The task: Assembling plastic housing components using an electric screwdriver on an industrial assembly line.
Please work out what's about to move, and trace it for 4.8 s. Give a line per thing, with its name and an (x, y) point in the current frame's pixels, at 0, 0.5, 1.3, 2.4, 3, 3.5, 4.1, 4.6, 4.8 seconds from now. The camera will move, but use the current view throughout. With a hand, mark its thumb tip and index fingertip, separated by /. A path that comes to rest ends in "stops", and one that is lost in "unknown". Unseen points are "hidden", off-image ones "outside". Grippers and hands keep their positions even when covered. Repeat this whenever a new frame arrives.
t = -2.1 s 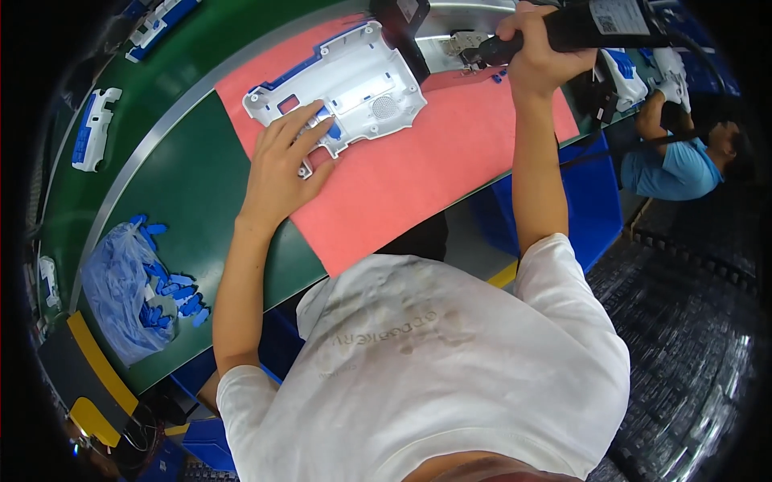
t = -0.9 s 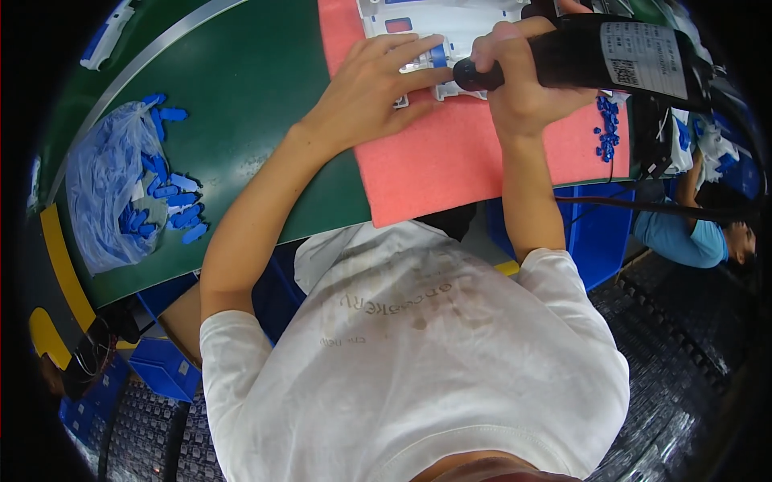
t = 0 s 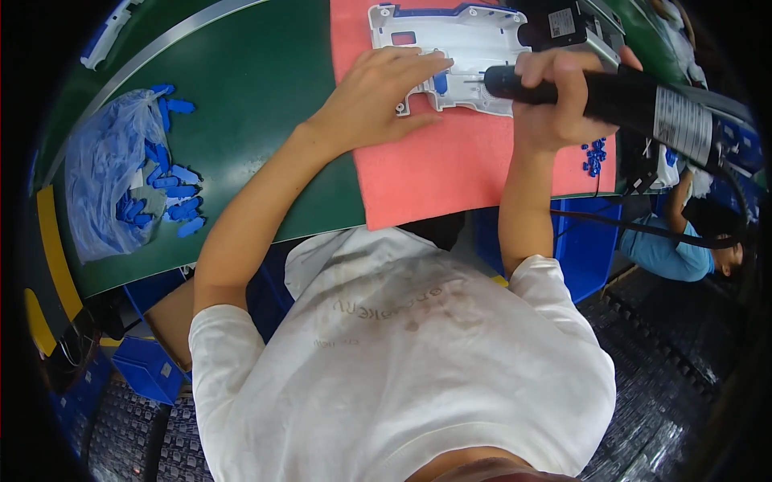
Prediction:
black electric screwdriver: (615, 99) (571, 58) (558, 47) (652, 126) (626, 135) (635, 146) (619, 103) (624, 66) (624, 66)
white plastic housing with blue trim: (451, 58) (435, 55) (436, 63) (430, 5) outside stops
white plastic housing with blue trim: hidden hidden hidden hidden hidden hidden (223, 49) (453, 69) (451, 78)
left hand: (423, 111)/(442, 66) (422, 112)/(439, 70) (425, 110)/(437, 66) (410, 52)/(413, 30) unknown
right hand: (545, 54)/(599, 39) (508, 26)/(562, 8) (484, 25)/outside (632, 94)/(667, 81) (563, 106)/(581, 100) (587, 114)/(600, 111) (543, 108)/(577, 93) (586, 130)/(597, 118) (584, 121)/(586, 119)

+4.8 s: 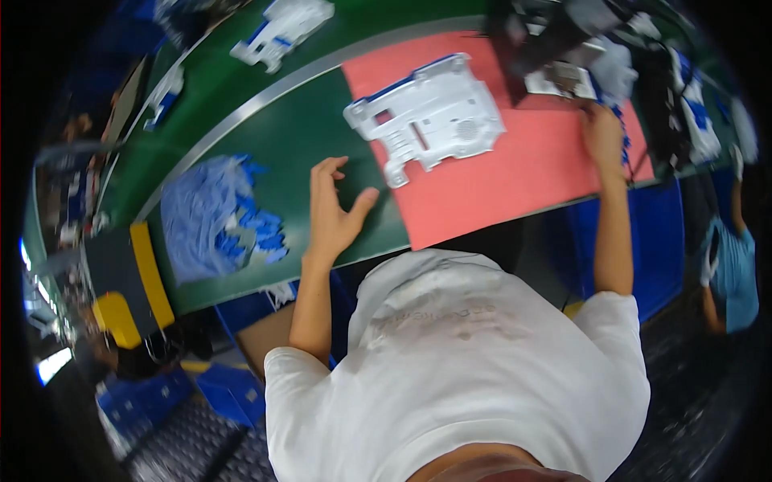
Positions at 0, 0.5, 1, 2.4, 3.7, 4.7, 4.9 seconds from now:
black electric screwdriver: (569, 34) (569, 34) (569, 34) (590, 41) (648, 90) (666, 104) (655, 88)
white plastic housing with blue trim: (426, 118) (426, 118) (426, 118) (420, 115) (446, 107) stops
long blue plastic piece: hidden (268, 228) (281, 224) (413, 138) (436, 128) stops
left hand: (371, 192)/(346, 162) (276, 234)/(270, 223) (293, 225)/(283, 214) (406, 168)/(416, 142) (428, 159)/(439, 137) stops
right hand: (585, 113)/(588, 110) (442, 130)/(435, 120) (420, 120)/(411, 110) (536, 44)/(547, 38) (605, 54)/(649, 46) (614, 62)/(651, 57) (605, 58)/(642, 47)

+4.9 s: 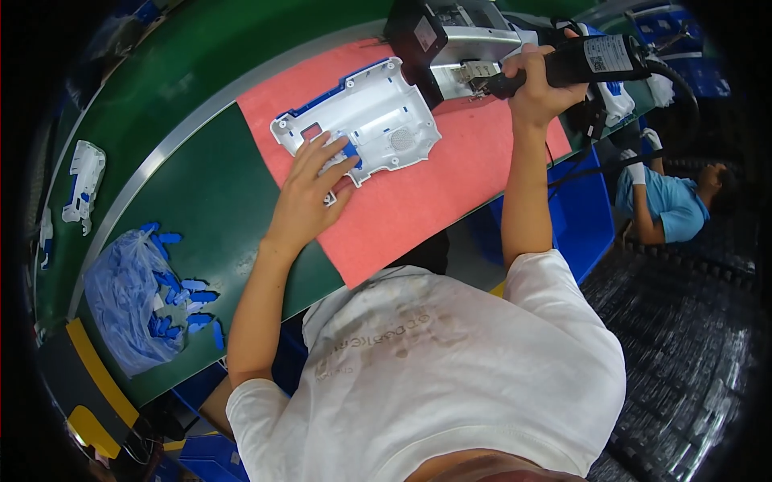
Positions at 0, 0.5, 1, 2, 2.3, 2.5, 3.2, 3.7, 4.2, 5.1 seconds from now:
black electric screwdriver: (569, 65) (457, 40) (397, 48) (603, 80) (557, 53) (544, 68) (421, 70) (429, 88) (576, 96) (414, 73)
right hand: (521, 47)/(560, 30) (387, 45)/outside (335, 69)/(363, 17) (560, 48)/(572, 48) (514, 42)/(540, 25) (497, 56)/(536, 23) (361, 91)/(384, 34) (356, 111)/(378, 69) (531, 63)/(529, 69) (348, 93)/(378, 37)

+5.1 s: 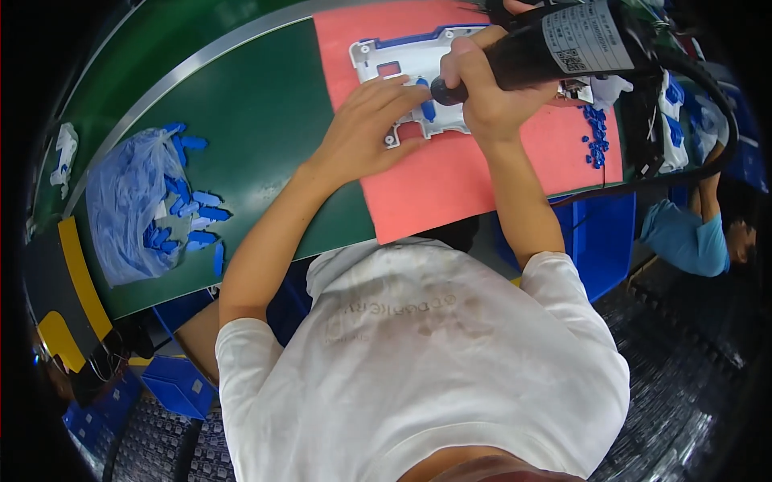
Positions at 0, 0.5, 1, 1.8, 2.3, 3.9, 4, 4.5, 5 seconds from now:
black electric screwdriver: (543, 53) (499, 50) (509, 64) (656, 128) (537, 88) (589, 146) (679, 202) (629, 112) (630, 62)
white plastic housing with blue trim: (425, 84) (419, 85) (433, 87) (456, 82) (426, 88) (431, 84) (447, 82) hidden (168, 13)
white plastic housing with blue trim: hidden hidden hidden (188, 7) (188, 7) (188, 7) (188, 7) (188, 7) (178, 25)
long blue plastic piece: (426, 101) (427, 103) (430, 110) (426, 101) (426, 97) (423, 98) (421, 83) hidden hidden
left hand: (415, 139)/(427, 93) (417, 141)/(419, 93) (418, 140)/(420, 97) (422, 142)/(431, 100) (421, 141)/(437, 117) (415, 138)/(423, 110) (407, 116)/(403, 89) outside outside
right hand: (464, 41)/(516, 2) (441, 52)/(483, 11) (426, 65)/(471, 28) (609, 87)/(655, 74) (473, 73)/(519, 31) (503, 100)/(545, 83) (645, 155)/(676, 121) (512, 110)/(537, 86) (540, 138)/(552, 127)

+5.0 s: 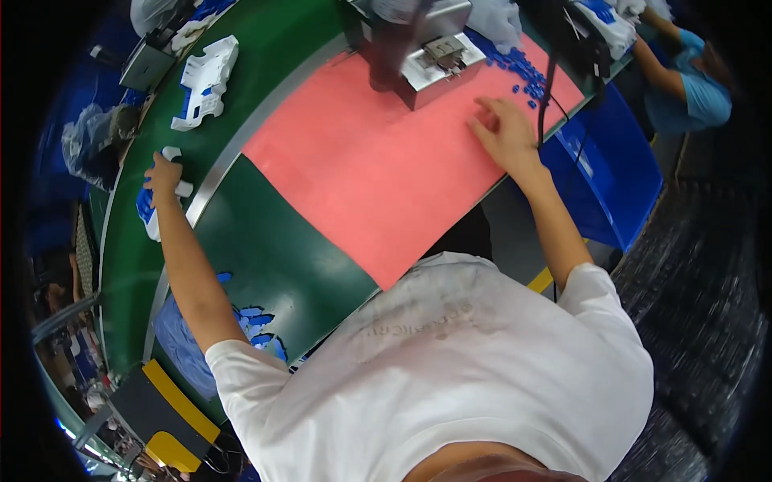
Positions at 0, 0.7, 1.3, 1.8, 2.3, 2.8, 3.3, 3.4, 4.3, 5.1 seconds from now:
black electric screwdriver: (393, 36) (393, 36) (393, 36) (393, 36) (393, 36) (393, 36) (393, 36) (393, 36) (501, 3) (381, 41)
white plastic housing with blue trim: (160, 199) (346, 168) (340, 177) (340, 177) (340, 177) (340, 177) (340, 172) (346, 169) (346, 135) (353, 142)
long blue plastic piece: hidden hidden hidden hidden (316, 238) (352, 182) (344, 191) (346, 191) (346, 164) (352, 159)
small blue plastic button: hidden hidden hidden (343, 184) (347, 207) (347, 207) hidden hidden hidden hidden
left hand: (176, 160)/(158, 148) (323, 201)/(292, 178) (274, 311)/(252, 302) (263, 314)/(258, 314) (277, 229)/(311, 215) (328, 219)/(298, 201) (361, 227)/(350, 201) (361, 223)/(352, 198) (353, 192)/(345, 164) (362, 191)/(356, 165)
right hand: (476, 121)/(480, 103) outside (522, 79)/(529, 78) (347, 180)/(337, 175) (338, 193)/(324, 186) (343, 175)/(332, 165) (351, 158)/(345, 142) (387, 106)/(419, 69) (449, 21)/outside (299, 109)/(293, 59)

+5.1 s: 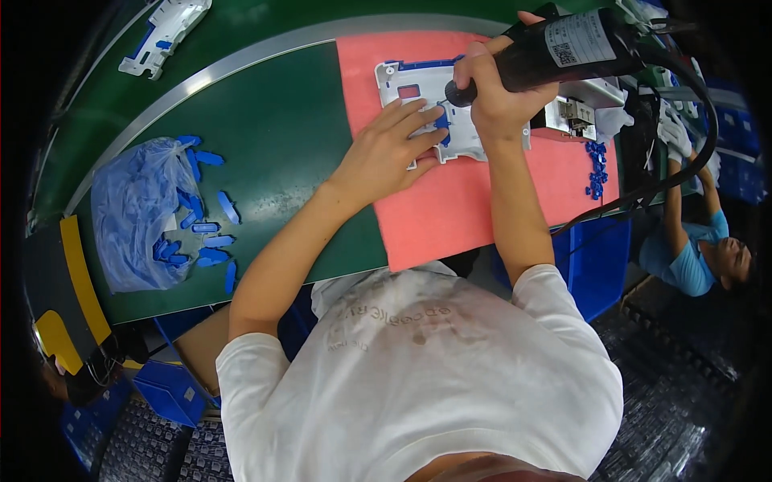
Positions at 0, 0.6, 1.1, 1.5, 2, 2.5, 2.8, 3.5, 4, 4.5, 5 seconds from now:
black electric screwdriver: (543, 58) (520, 55) (662, 158) (664, 140) (598, 105) (554, 91) (547, 91) (635, 147) (667, 148) (605, 113) (540, 80)
left hand: (428, 160)/(444, 134) (426, 161)/(438, 135) (421, 162)/(434, 135) (418, 157)/(434, 131) (425, 158)/(438, 132) (428, 160)/(438, 136) (427, 161)/(437, 137) (421, 158)/(433, 132) (419, 157)/(433, 130) (427, 157)/(444, 110) (429, 159)/(441, 116)
right hand: (472, 50)/(516, 15) (449, 57)/(480, 38) (605, 99)/(625, 99) (630, 106)/(658, 106) (526, 84)/(578, 60) (486, 81)/(532, 45) (477, 82)/(523, 52) (550, 93)/(561, 88) (634, 108)/(667, 112) (526, 82)/(535, 85) (464, 70)/(496, 45)

